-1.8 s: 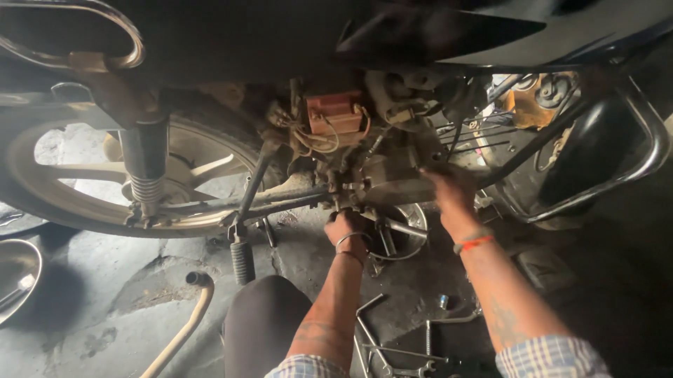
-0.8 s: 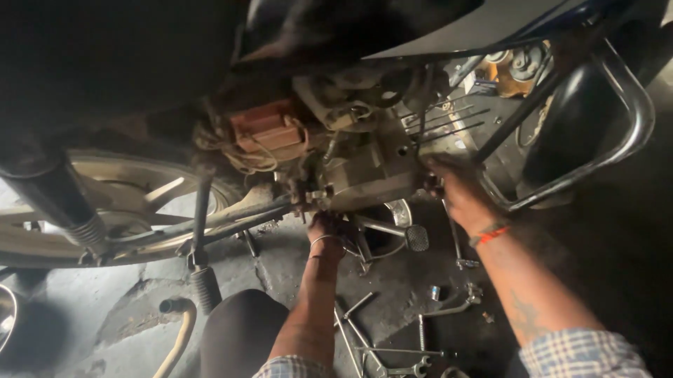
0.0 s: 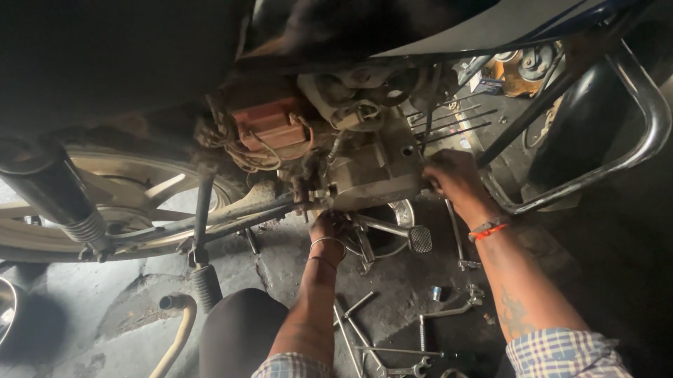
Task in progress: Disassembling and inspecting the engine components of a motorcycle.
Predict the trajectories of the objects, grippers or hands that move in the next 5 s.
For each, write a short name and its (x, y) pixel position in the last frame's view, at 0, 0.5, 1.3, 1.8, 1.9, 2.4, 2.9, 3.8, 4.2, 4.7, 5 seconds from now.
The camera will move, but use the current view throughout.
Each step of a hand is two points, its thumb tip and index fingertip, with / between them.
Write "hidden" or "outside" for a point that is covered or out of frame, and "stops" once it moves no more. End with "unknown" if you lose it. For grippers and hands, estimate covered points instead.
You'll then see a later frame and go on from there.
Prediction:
left hand: (329, 211)/(335, 210) (332, 212)/(338, 212) (327, 212)/(333, 214) (370, 275)/(377, 285) (373, 286)/(388, 303) (357, 280)/(369, 290) (343, 223)/(347, 239) (361, 202)/(365, 209) (367, 221)/(371, 238) (358, 223)/(347, 217) (353, 221)/(355, 231)
right hand: (424, 169)/(426, 170) (429, 188)/(430, 194) (429, 195)/(429, 202) (423, 283)/(424, 288) (402, 300)/(403, 303) (378, 282)/(374, 289) (454, 188)/(417, 186) (450, 191)/(415, 186) (415, 246)/(405, 238) (393, 220)/(384, 211) (383, 205)/(378, 199)

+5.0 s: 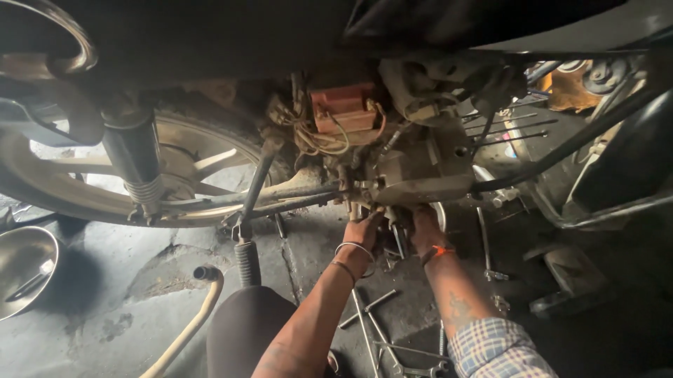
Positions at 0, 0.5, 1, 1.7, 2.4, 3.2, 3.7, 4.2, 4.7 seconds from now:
bunch of steel bolts: hidden hidden hidden (417, 288) (407, 306) stops
left hand: (380, 209)/(380, 220) (373, 209)/(376, 224) (382, 215)/(384, 226) (414, 296)/(409, 292) (357, 190)/(366, 187) (356, 196)/(364, 193) (362, 206)/(356, 208) (355, 216)/(357, 210) (365, 188)/(373, 189)
right hand: (409, 199)/(404, 193) (412, 196)/(404, 193) (409, 197)/(405, 196) (417, 277)/(395, 278) (434, 293)/(429, 301) (463, 147)/(460, 172) (466, 142)/(455, 151) (459, 142)/(445, 148) (459, 142)/(451, 149)

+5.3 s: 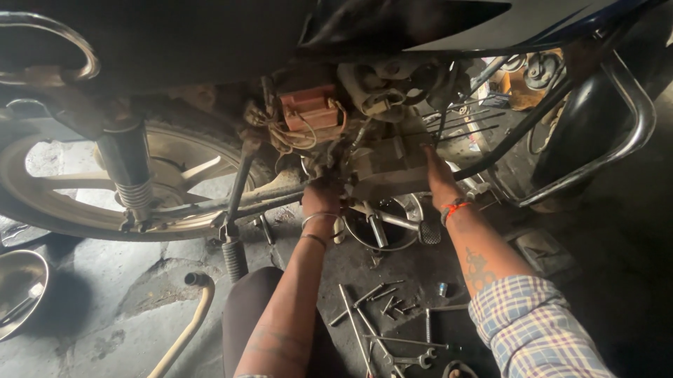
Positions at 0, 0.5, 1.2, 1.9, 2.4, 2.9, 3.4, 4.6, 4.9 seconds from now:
left hand: (331, 181)/(341, 183) (348, 176)/(336, 172) (340, 172)/(333, 170) (339, 172)/(332, 173) (338, 170)/(333, 167) (348, 172)/(338, 159) (339, 176)/(330, 170) (353, 176)/(344, 174) (354, 178)/(343, 170)

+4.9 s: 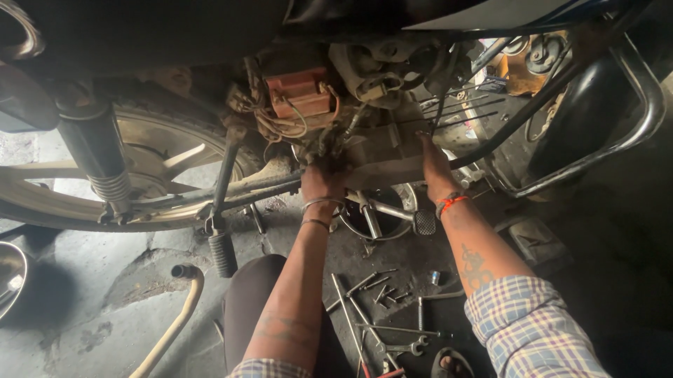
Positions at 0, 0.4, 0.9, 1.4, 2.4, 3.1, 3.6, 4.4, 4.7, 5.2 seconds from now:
left hand: (350, 165)/(338, 158) (347, 165)/(337, 154) (344, 165)/(335, 154) (346, 166)/(334, 154) (342, 161)/(335, 161) (337, 192)/(324, 188) (332, 190)/(337, 191) (327, 179)/(329, 181) (337, 188)/(338, 186) (333, 182)/(336, 183)

